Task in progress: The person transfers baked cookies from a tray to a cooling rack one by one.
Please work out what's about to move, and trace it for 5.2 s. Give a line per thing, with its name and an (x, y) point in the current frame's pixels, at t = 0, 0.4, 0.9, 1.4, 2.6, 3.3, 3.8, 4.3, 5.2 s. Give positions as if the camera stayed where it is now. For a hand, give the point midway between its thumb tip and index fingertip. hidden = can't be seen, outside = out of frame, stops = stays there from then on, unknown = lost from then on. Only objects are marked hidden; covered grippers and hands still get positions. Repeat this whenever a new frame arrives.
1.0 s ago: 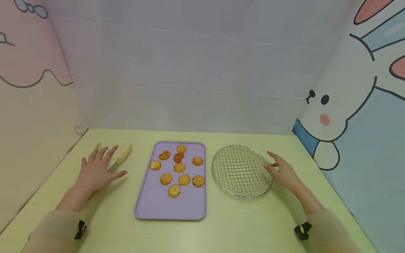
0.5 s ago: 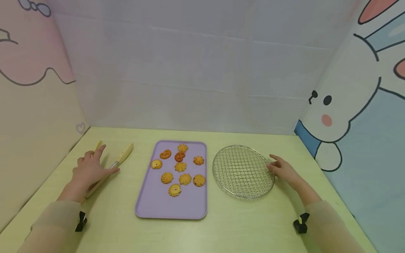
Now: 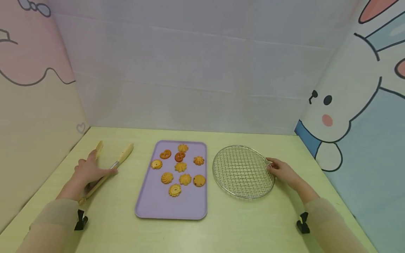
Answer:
yellow-tipped metal tongs: (105, 168) (106, 167) (108, 167) (114, 159) (123, 154) (132, 158) (132, 162) (132, 172) (136, 180)
left hand: (104, 160) (103, 169) (106, 166) (113, 158) (130, 148) (143, 161) (142, 162) (141, 174) (144, 185)

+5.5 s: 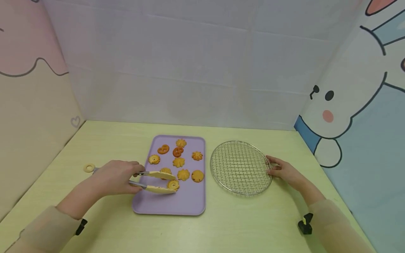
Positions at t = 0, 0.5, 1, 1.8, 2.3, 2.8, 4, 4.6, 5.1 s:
yellow-tipped metal tongs: (134, 176) (134, 176) (135, 176) (137, 170) (149, 161) (165, 151) (199, 140) (211, 141) (213, 142)
round pale cookie with center hole: (173, 185) (173, 184) (174, 185) (179, 176) (191, 164) (204, 152) (230, 140) (238, 144) (238, 145)
left hand: (141, 182) (142, 181) (142, 182) (146, 174) (157, 164) (172, 153) (203, 143) (214, 145) (216, 145)

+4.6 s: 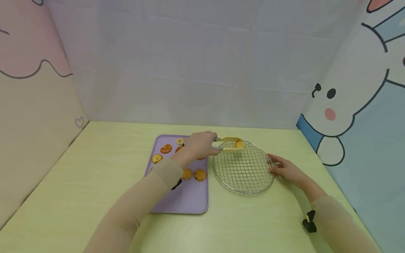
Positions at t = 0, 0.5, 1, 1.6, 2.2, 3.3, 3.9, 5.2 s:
yellow-tipped metal tongs: (213, 143) (214, 144) (215, 145) (210, 141) (203, 138) (176, 147) (167, 159) (170, 164)
left hand: (216, 146) (218, 146) (218, 147) (215, 144) (208, 138) (184, 148) (175, 161) (176, 169)

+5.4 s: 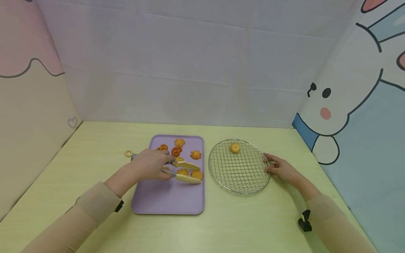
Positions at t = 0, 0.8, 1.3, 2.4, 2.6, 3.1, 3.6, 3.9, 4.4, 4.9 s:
yellow-tipped metal tongs: (166, 164) (164, 160) (171, 152) (191, 146) (194, 146) (200, 146) (201, 147) (201, 147) (197, 147) (193, 147)
round chocolate chip cookie: (197, 174) (198, 169) (205, 159) (222, 148) (224, 148) stops
left hand: (172, 170) (171, 165) (179, 156) (199, 149) (200, 148) (204, 148) (205, 150) (204, 150) (203, 149) (200, 149)

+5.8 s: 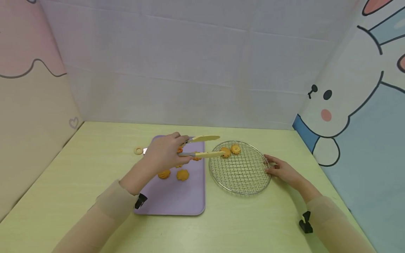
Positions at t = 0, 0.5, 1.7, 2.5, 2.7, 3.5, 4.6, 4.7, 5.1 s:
yellow-tipped metal tongs: (181, 149) (166, 156) (149, 178) (149, 179) (149, 179) (149, 177) (159, 164) (161, 162) (172, 159)
golden flower-shaped cookie: (183, 175) (183, 175) (183, 175) (183, 175) (183, 175) (184, 174) (195, 163) (197, 161) (207, 159)
left hand: (189, 150) (175, 157) (157, 179) (158, 180) (158, 181) (157, 178) (169, 165) (171, 163) (181, 161)

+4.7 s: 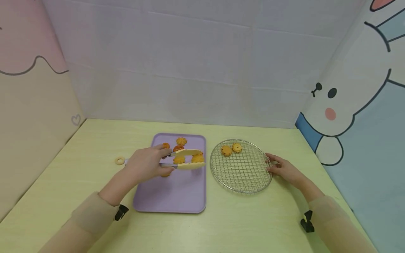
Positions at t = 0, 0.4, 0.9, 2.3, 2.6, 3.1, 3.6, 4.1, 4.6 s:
yellow-tipped metal tongs: (162, 160) (173, 157) (184, 155) (194, 155) (192, 154) (186, 152) (175, 150) (163, 153) (150, 159)
golden flower-shaped cookie: (198, 160) (208, 157) (216, 158) (220, 160) stops
left hand: (172, 161) (182, 159) (192, 158) (200, 157) (199, 156) (193, 155) (184, 152) (172, 155) (158, 159)

